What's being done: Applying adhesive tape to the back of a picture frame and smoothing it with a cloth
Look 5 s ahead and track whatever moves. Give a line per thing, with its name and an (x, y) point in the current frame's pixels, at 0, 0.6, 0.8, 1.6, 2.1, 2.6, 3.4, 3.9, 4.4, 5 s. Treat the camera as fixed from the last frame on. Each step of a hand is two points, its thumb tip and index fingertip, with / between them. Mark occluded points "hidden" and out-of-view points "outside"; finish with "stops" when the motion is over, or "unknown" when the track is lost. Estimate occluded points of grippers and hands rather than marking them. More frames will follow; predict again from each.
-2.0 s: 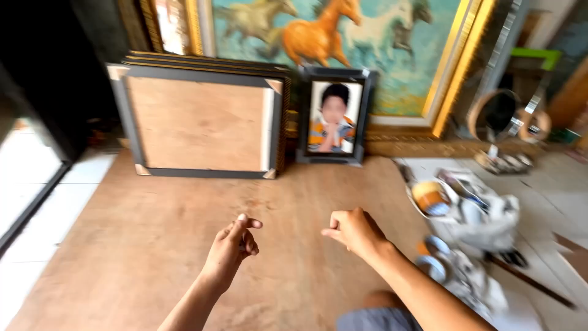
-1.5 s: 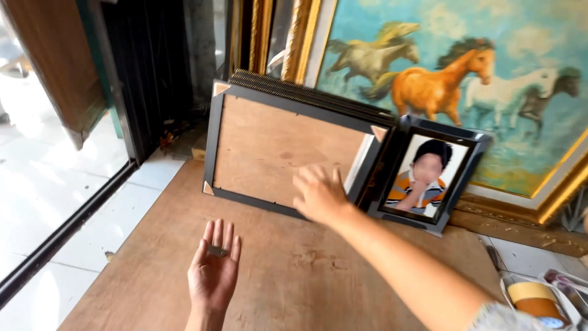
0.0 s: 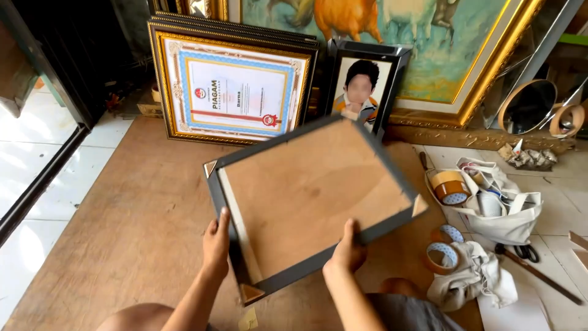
black picture frame with plywood back: (314, 204) (276, 209) (276, 211) (287, 202) stops
brown tape roll: (442, 257) (442, 257) (442, 257) (439, 254) (318, 264) (292, 260) (277, 292) (276, 296) (275, 296) (279, 282)
small metal cutter blade: hidden (200, 212) (196, 211) (325, 269) (323, 274) stops
left hand: (224, 210)/(223, 232) (217, 210)/(199, 209) (215, 209)/(193, 204) (343, 271)/(332, 264) (300, 268)/(305, 262) (294, 276)/(299, 254) (272, 266)/(271, 276) (272, 260)/(282, 276) (272, 256)/(283, 273) (267, 241)/(281, 250)
right hand: (351, 221)/(346, 229) (296, 246)/(291, 270) (302, 240)/(306, 259) (432, 257)/(431, 247) (316, 232)/(314, 241) (295, 248)/(293, 239) (289, 269)/(277, 260) (290, 274)/(287, 267) (291, 273)/(279, 258) (295, 271)/(297, 270)

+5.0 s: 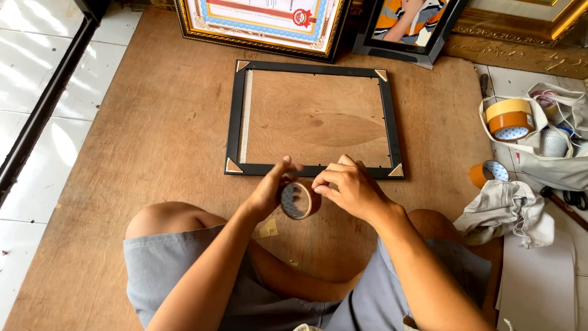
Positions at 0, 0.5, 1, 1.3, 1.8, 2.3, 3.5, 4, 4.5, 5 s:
brown tape roll: (300, 199) (314, 190) (307, 212) (302, 209) (301, 201) (300, 199) (303, 201) (302, 201) (294, 216) (289, 237)
small metal cutter blade: (343, 197) (343, 197) (343, 197) (343, 197) (334, 185) (321, 170) hidden hidden (322, 210) (322, 210)
small scrap of brown tape: hidden hidden hidden hidden hidden hidden hidden hidden (308, 166) (326, 190)
left hand: (289, 157)/(304, 168) (320, 199)/(308, 199) (323, 199)/(322, 183) (317, 191)/(317, 175) (318, 190)/(314, 167) (315, 187)/(312, 163) (325, 193)/(318, 163) (322, 192)/(317, 163) (312, 196)/(310, 160) (301, 212)/(314, 172)
right hand: (317, 190)/(319, 189) (331, 177)/(332, 180) (327, 173)/(323, 171) (338, 181)/(335, 177) (344, 183)/(341, 179) (330, 175)/(326, 165) (317, 178)/(308, 179) (319, 180)/(311, 180) (331, 206)/(324, 206) (328, 190)/(333, 174)

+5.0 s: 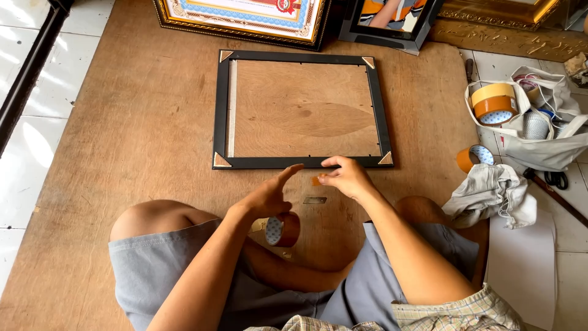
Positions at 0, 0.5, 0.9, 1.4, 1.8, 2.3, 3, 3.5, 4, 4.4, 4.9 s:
brown tape roll: (282, 229) (275, 226) (274, 227) (275, 215) (291, 183) (299, 168) (283, 162) stops
left hand: (293, 203)/(304, 163) (286, 206)/(297, 167) (287, 205)/(271, 186) (282, 196)/(275, 183) (294, 200)/(286, 167) (291, 191)/(293, 170) (289, 182)/(289, 178) stops
right hand: (319, 180)/(323, 164) (321, 187)/(334, 180) (328, 179)/(343, 184) (311, 191)/(336, 189) (328, 179)/(336, 184) (298, 189)/(302, 145) (300, 173)/(313, 173) (303, 175)/(306, 142) (301, 177)/(301, 148) (301, 177)/(308, 164) (301, 174)/(302, 142)

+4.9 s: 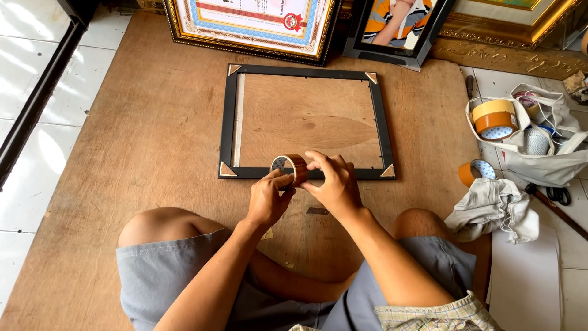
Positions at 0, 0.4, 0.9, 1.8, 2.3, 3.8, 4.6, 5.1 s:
brown tape roll: (288, 171) (291, 173) (293, 175) (252, 165) (212, 152) (227, 149) (226, 145) (225, 143)
left hand: (294, 191)/(295, 186) (295, 194)/(296, 189) (294, 195)/(294, 194) (255, 163)/(253, 157) (223, 162)/(214, 140) (238, 164)/(234, 140) (237, 150)/(228, 138) (238, 148)/(218, 133)
right hand: (305, 184)/(307, 153) (314, 174)/(313, 153) (316, 179)/(318, 175) (356, 145)/(360, 146) (395, 147)/(400, 153) (386, 156)/(390, 159) (386, 156)/(390, 159) (384, 162)/(396, 159)

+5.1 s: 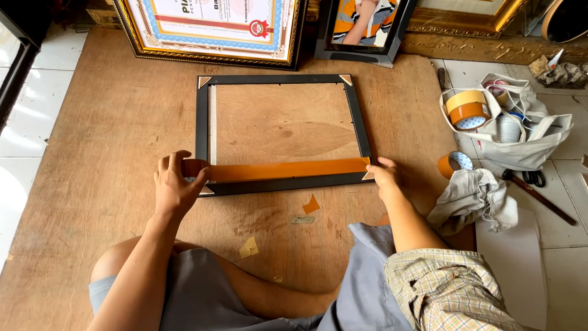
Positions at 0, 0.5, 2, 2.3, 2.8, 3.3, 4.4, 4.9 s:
brown tape roll: (194, 169) (191, 173) (217, 171) stops
small white cloth: hidden hidden hidden hidden (537, 105) (573, 79) (336, 204) (393, 220)
white canvas tote bag: (507, 125) (507, 125) (507, 125) (510, 123) (506, 137) (517, 134) stops
left hand: (210, 170)/(188, 156) (191, 166)/(179, 165) (345, 118)/(332, 94) (427, 132)/(425, 112) (479, 131)/(485, 111) (459, 125)/(464, 107) (348, 153)/(344, 173) (268, 174)/(262, 147)
right hand: (365, 165)/(376, 160) (367, 163)/(372, 159) (469, 136)/(475, 129) (508, 165)/(499, 146) (524, 109)/(531, 105) outside (345, 200)/(341, 171) (380, 187)/(391, 181)

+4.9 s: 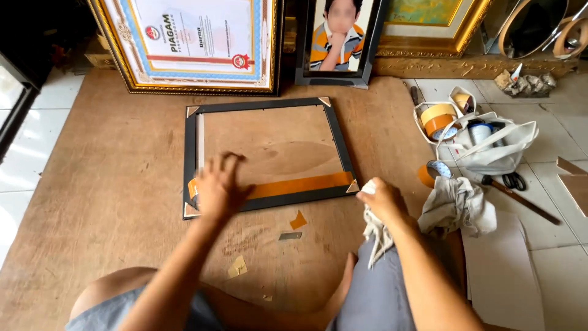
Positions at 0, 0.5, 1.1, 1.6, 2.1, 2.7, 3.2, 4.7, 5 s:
brown tape roll: (195, 188) (182, 155) (188, 191) (183, 195) (188, 194) (191, 194) (191, 195) (216, 177) (218, 175)
small white cloth: (375, 225) (359, 201) (356, 203) (355, 203) (350, 189) (285, 197) (255, 203) (347, 189) (289, 182)
left hand: (251, 188)/(243, 162) (172, 158)/(165, 138) (201, 182)/(186, 185) (193, 186)/(165, 191) (197, 182)/(175, 196) (200, 182)/(179, 194) (204, 183)/(179, 194) (224, 166)/(211, 178) (225, 165)/(212, 174)
right hand: (360, 194)/(370, 189) (353, 191)/(351, 187) (349, 184)/(352, 182) (348, 181)/(353, 181) (343, 175)/(341, 175) (273, 181)/(280, 178) (229, 213)/(218, 202) (343, 176)/(345, 170) (263, 186)/(257, 184)

